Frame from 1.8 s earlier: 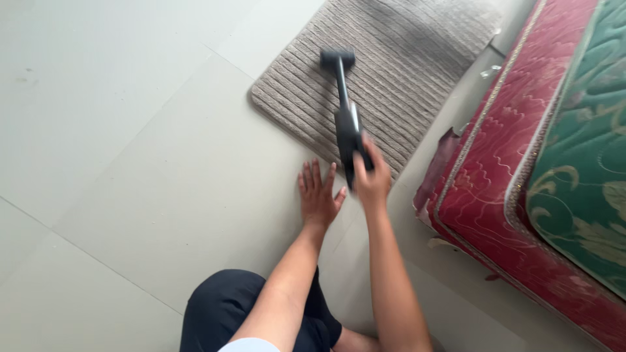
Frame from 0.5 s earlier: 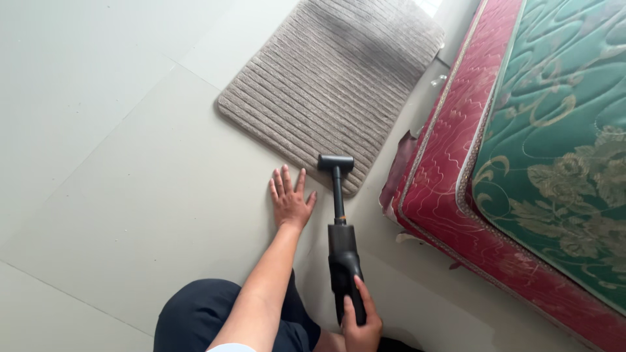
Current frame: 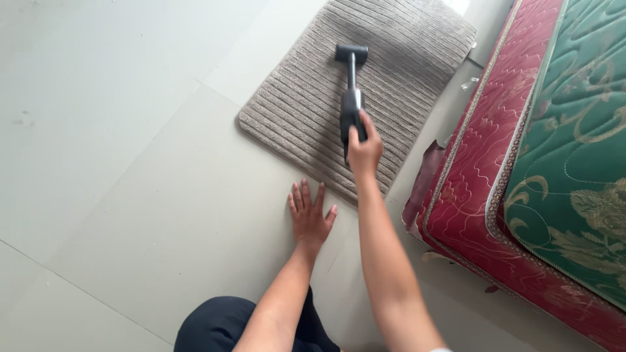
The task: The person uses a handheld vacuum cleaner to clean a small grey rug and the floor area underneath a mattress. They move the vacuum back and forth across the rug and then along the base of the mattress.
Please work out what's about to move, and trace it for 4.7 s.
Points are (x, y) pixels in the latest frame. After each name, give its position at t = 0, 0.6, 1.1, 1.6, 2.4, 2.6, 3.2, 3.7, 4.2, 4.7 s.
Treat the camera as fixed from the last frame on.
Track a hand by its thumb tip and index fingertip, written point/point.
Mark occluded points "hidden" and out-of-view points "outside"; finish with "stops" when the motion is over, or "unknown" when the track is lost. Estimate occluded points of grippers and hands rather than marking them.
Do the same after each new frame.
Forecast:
black handheld vacuum cleaner: (352, 104) (364, 251) (366, 108) (362, 250) (377, 172) (363, 251) (389, 108) (365, 235) (404, 103) (365, 249)
left hand: (335, 207)/(321, 183) (331, 203)/(324, 180) (331, 203)/(323, 179) (329, 200)/(322, 178) (333, 203)/(326, 181) (335, 206)/(333, 183) (331, 203)/(327, 181) (333, 201)/(328, 196) (337, 205)/(337, 184) (336, 196)/(331, 198)
right hand: (352, 125)/(362, 106) (362, 305)/(374, 286) (361, 135)/(372, 120) (358, 302)/(371, 282) (372, 207)/(383, 194) (355, 302)/(369, 284) (382, 129)/(395, 116) (351, 279)/(367, 262) (391, 121)/(406, 110) (353, 291)/(369, 272)

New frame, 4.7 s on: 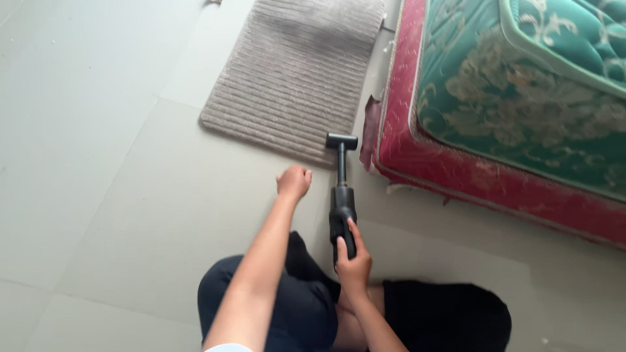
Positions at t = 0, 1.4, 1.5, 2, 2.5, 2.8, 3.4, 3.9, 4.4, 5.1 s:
black handheld vacuum cleaner: (342, 200) (351, 212) (351, 214) (320, 95) (338, 210) (312, 157) (285, 145) (284, 144) (273, 150) (250, 133)
left hand: (310, 173)/(307, 176) (291, 151)/(294, 151) (303, 152)/(302, 154) (291, 150)/(299, 157) (271, 148)/(286, 154) (266, 145)/(281, 146) (271, 146)/(284, 152) (266, 144)/(281, 153) (263, 150)/(265, 152) (255, 153)/(259, 154)
right hand: (341, 238)/(350, 218) (360, 254)/(366, 233) (361, 254)/(366, 233) (319, 116)/(326, 99) (354, 255)/(357, 233) (333, 192)/(334, 173) (304, 180)/(305, 162) (305, 175)/(303, 156) (295, 178)/(293, 158) (275, 152)/(269, 132)

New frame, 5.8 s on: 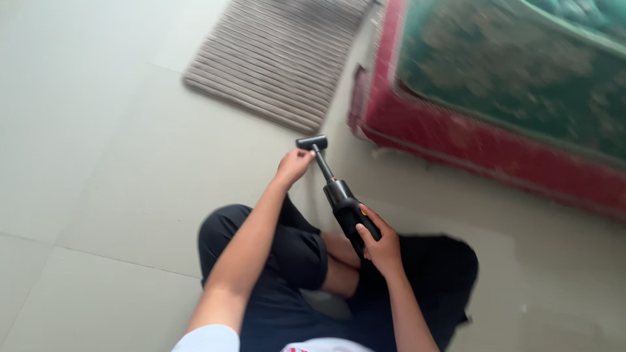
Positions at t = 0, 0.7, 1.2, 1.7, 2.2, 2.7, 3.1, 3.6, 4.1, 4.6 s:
black handheld vacuum cleaner: (338, 194) (366, 205) (417, 213) (396, 197) (398, 200) (397, 224) (402, 238) (425, 247) (426, 255) (470, 275)
left hand: (313, 153)/(307, 156) (347, 228)/(353, 222) (357, 236)/(359, 223) (221, 182)/(227, 171) (183, 267)/(150, 267) (184, 282)/(144, 282) (169, 277)/(128, 272) (281, 252)/(281, 255) (456, 280)/(426, 269) (499, 302)/(455, 278)
right hand: (358, 228)/(360, 207) (358, 238)/(379, 207) (421, 229)/(432, 216) (407, 204)/(414, 195) (415, 206)/(424, 197) (415, 243)/(422, 229) (421, 265)/(428, 248) (434, 266)/(438, 247) (426, 270)/(431, 252) (471, 284)/(483, 266)

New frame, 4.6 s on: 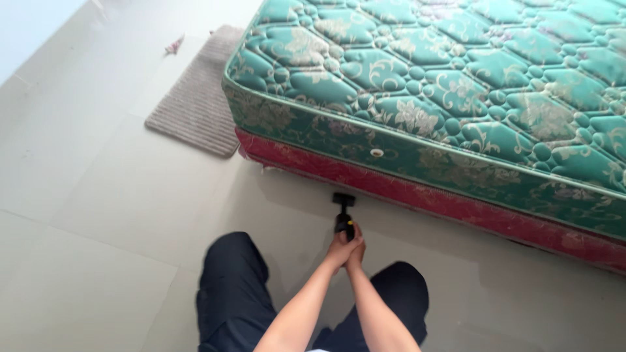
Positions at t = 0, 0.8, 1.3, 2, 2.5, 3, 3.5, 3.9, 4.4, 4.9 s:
black handheld vacuum cleaner: (344, 221) (349, 228) (377, 241) (394, 230) (399, 236) (423, 253) (476, 266) (458, 268) (478, 264) (503, 267)
left hand: (361, 237)/(343, 228) (355, 240)/(352, 240) (380, 252)/(377, 255) (403, 242)/(398, 244) (410, 249)/(409, 250) (440, 259)/(424, 258) (488, 272)/(476, 271) (475, 280)/(463, 281) (489, 278)/(477, 276) (513, 276)/(502, 275)
right hand: (341, 226)/(354, 213) (345, 238)/(360, 227) (370, 246)/(386, 242) (393, 241)/(406, 233) (403, 250)/(409, 237) (426, 262)/(431, 245) (476, 273)/(484, 263) (470, 277)/(475, 265) (482, 275)/(491, 265) (497, 273)/(508, 268)

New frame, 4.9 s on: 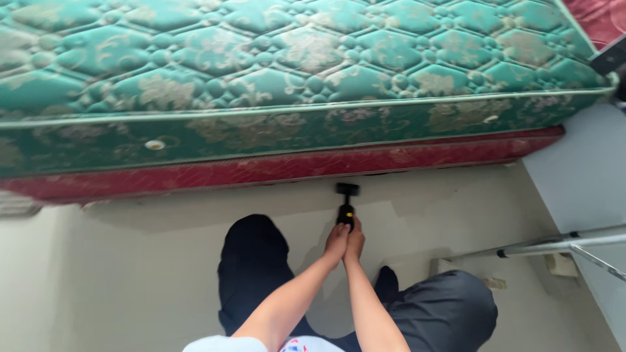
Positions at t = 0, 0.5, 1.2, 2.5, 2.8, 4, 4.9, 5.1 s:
black handheld vacuum cleaner: (345, 213) (363, 214) (391, 197) (387, 200) (389, 200) (390, 198) (311, 233) (338, 222)
left hand: (348, 221)/(347, 220) (364, 225)/(362, 224) (400, 204)/(396, 206) (402, 219)/(397, 223) (397, 220)/(387, 222) (398, 211)/(387, 213) (335, 235)/(326, 240) (353, 230)/(350, 234)
right hand: (342, 221)/(353, 211) (359, 226)/(369, 217) (396, 212)/(399, 200) (397, 221)/(402, 207) (394, 221)/(399, 207) (391, 214)/(393, 199) (323, 238)/(326, 223) (334, 235)/(342, 226)

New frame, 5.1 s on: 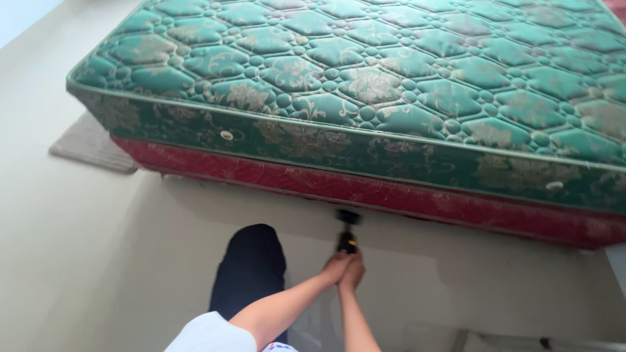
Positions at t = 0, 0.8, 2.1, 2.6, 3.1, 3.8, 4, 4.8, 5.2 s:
black handheld vacuum cleaner: (347, 241) (334, 230) (336, 221) (310, 220) (262, 212) (208, 189) (206, 184) (185, 189) (168, 188)
left hand: (357, 250)/(356, 255) (331, 241)/(331, 246) (327, 231)/(327, 233) (319, 234)/(322, 236) (272, 222)/(276, 224) (214, 196)/(224, 201) (208, 188)/(212, 193) (185, 193)/(182, 199) (165, 175)/(158, 180)
right hand: (341, 252)/(351, 246) (325, 240)/(339, 237) (324, 233)/(336, 228) (316, 233)/(322, 229) (265, 224)/(273, 214) (215, 196)/(220, 190) (209, 192)/(218, 182) (186, 195)/(191, 181) (180, 197)/(187, 186)

